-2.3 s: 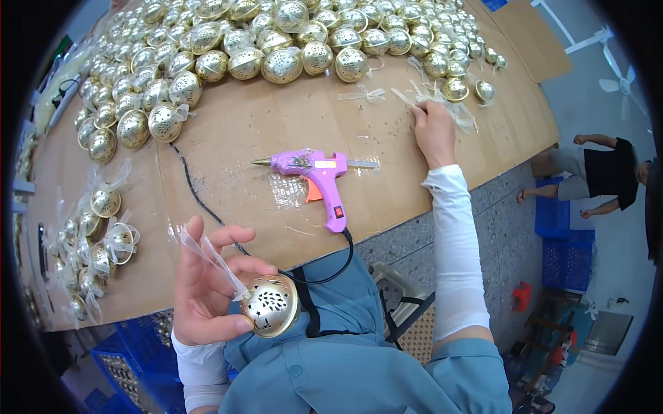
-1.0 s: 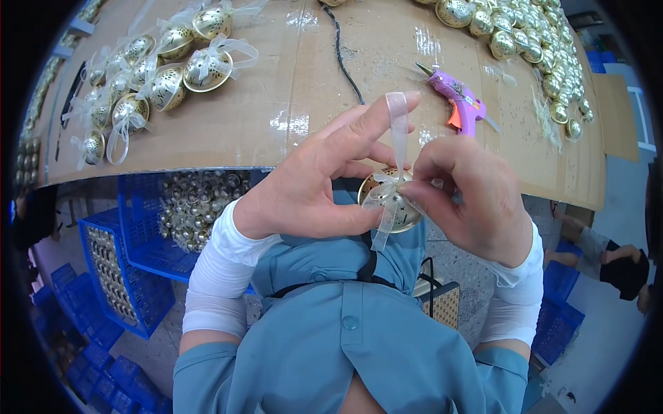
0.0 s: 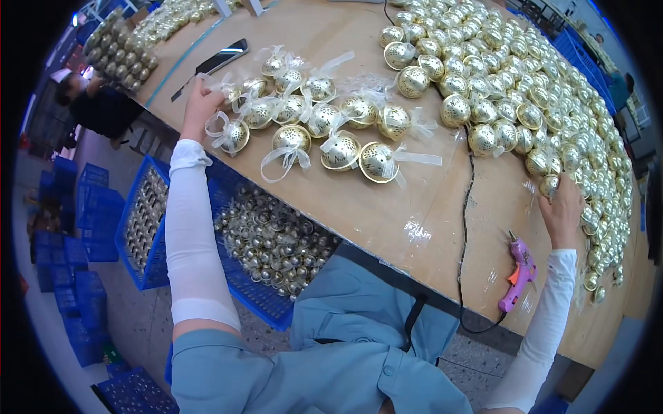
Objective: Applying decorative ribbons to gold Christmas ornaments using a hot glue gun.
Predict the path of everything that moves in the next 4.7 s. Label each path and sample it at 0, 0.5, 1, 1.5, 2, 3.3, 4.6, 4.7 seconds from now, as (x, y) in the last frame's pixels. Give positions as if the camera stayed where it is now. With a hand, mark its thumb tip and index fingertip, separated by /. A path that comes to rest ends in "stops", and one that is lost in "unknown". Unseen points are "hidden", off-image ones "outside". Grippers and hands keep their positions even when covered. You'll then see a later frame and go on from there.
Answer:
gold bell ornament: (552, 186) (549, 228) (501, 283) (519, 295) (505, 305) (491, 312) (470, 309) (469, 310)
left hand: (224, 91)/(208, 76) (184, 43)/(180, 30) (493, 297)/(506, 247) (444, 242)/(451, 211) (474, 304)/(479, 296) (465, 303)/(476, 235) (456, 304)/(459, 217) (456, 305)/(462, 218)
right hand: (547, 199)/(563, 174) (529, 253)/(560, 202) (487, 306)/(527, 251) (496, 320)/(534, 267) (485, 333)/(514, 279) (468, 329)/(505, 289) (515, 286)/(524, 286) (517, 286)/(522, 285)

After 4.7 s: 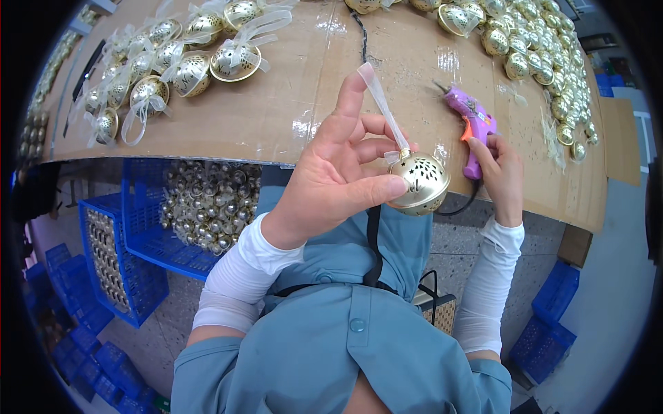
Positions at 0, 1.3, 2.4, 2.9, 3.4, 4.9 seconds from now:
pink hot glue gun: (473, 117) (498, 198) (495, 197) (491, 168) (461, 110) (461, 110)
gold bell ornament: (417, 183) (414, 216) (415, 217) (405, 219) (414, 206) (443, 198)
left hand: (395, 183)/(351, 69) (394, 214)/(381, 77) (394, 216)/(386, 78) (384, 223)/(364, 76) (397, 212)/(360, 64) (412, 210)/(400, 67)
right hand: (477, 146)/(484, 145) (491, 232)/(502, 187) (486, 229)/(492, 186) (488, 196)/(485, 162) (525, 138)/(518, 141) (516, 114)/(523, 117)

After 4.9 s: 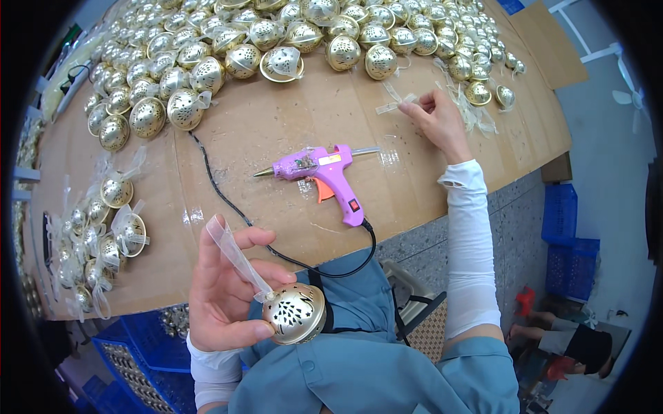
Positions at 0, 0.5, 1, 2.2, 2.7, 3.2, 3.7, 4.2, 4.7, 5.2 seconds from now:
gold bell ornament: (294, 313) (299, 318) (307, 285) (307, 304) (277, 300) (153, 246) (158, 239) stops
gold bell ornament: hidden hidden hidden hidden hidden (301, 42) (281, 83) (296, 171) (311, 264) (311, 288)
sheer white ribbon bow: (399, 101) (395, 112) (308, 337) hidden (246, 313) (123, 279) (156, 266) stops
left hand: (275, 330)/(214, 206) (278, 339)/(218, 213) (284, 314)/(221, 206) (296, 326)/(230, 245) (249, 329)/(188, 229) (160, 264)/(105, 254) (120, 246)/(90, 233) (169, 259)/(166, 237) (260, 268)/(270, 263) (230, 278)/(240, 235)
right hand: (412, 107)/(422, 105) (411, 115)/(412, 109) (336, 354)/(329, 360) unknown

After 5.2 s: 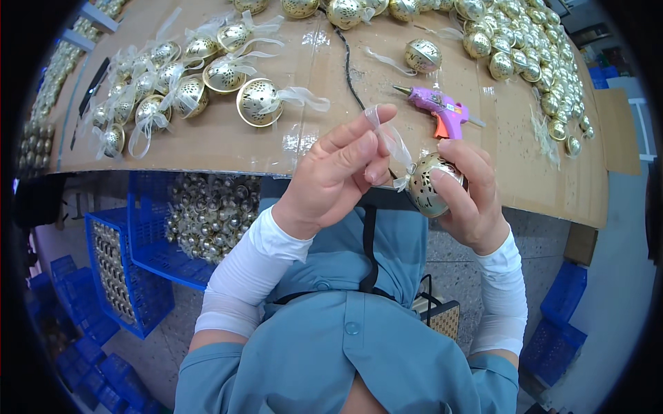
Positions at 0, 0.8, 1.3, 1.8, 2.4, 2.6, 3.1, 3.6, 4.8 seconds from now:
pink hot glue gun: (442, 107) (442, 107) (443, 111) (493, 152) (476, 178) (474, 176) (478, 177) (474, 135) (451, 116)
gold bell ornament: (435, 185) (414, 187) (401, 182) (392, 189) (391, 198) (390, 201) (390, 202) (376, 200) (427, 200)
left hand: (364, 141)/(391, 111) (389, 187)/(354, 90) (384, 193)/(344, 88) (375, 198)/(344, 86) unknown
right hand: (430, 185)/(432, 173) (414, 192)/(416, 182) (464, 137)/(475, 139) (490, 189)/(479, 158) (478, 208)/(475, 166) (476, 206)/(475, 167) (476, 210)/(479, 169) (476, 158)/(464, 140) (556, 171)/(553, 165)

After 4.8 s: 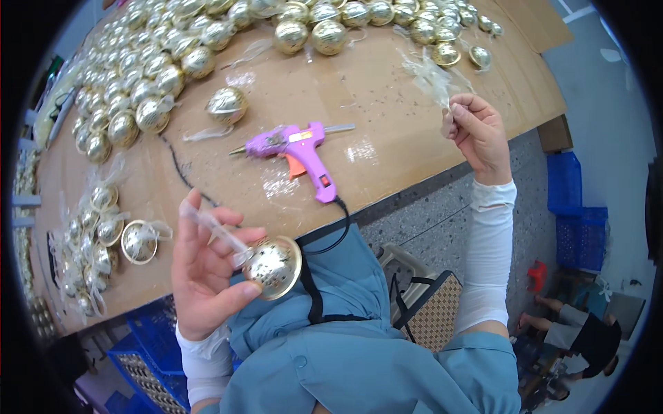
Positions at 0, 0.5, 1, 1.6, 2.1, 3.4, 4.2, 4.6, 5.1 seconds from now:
gold bell ornament: (272, 267) (254, 263) (245, 270) (250, 278) (96, 283) (119, 227) stops
gold bell ornament: (227, 106) (227, 106) (227, 106) (227, 106) (227, 106) (240, 216) (253, 257) (265, 266) (244, 265)
sheer white ribbon bow: (448, 116) (279, 302) (258, 260) (249, 257) (80, 283) (129, 207) stops
left hand: (256, 288)/(193, 189) (258, 279)/(195, 195) (253, 283)/(194, 211) (247, 291)/(193, 210) (112, 292)/(56, 241) (228, 241)/(206, 223) (197, 262)/(175, 203) (232, 266)/(163, 206) (216, 263)/(144, 215)
right hand: (457, 110)/(450, 104) (284, 301)/(279, 299) (259, 259)/(233, 246) (267, 243)/(249, 208) (278, 88)/(270, 52) (270, 289)/(224, 166) (253, 270)/(240, 218) (267, 218)/(243, 243) (262, 293)/(233, 214)

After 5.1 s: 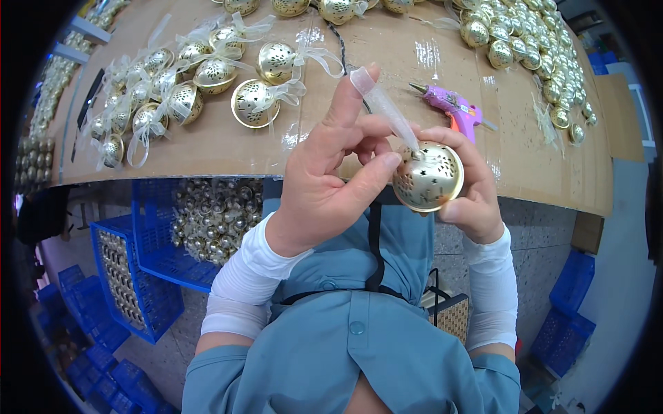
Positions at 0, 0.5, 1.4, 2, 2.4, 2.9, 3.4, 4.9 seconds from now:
pink hot glue gun: (455, 108) (455, 108) (455, 108) (465, 110) (510, 184) (486, 178) (484, 178) (482, 114)
gold bell ornament: (427, 176) (421, 192) (411, 173) (396, 179) (390, 181) (394, 185) (393, 187) (422, 172)
left hand: (386, 161)/(352, 66) (392, 163)/(377, 74) (404, 191)/(349, 82) (394, 198)/(337, 65) (389, 201)/(345, 63) (393, 209)/(358, 66) (389, 212)/(359, 68) (436, 191)/(401, 58)
right hand: (445, 207)/(422, 130) (468, 192)/(388, 161) (450, 164)/(402, 138) (468, 140)/(469, 139) (499, 210)/(491, 162) (476, 215)/(479, 169) (477, 208)/(478, 171) (552, 157)/(552, 155)

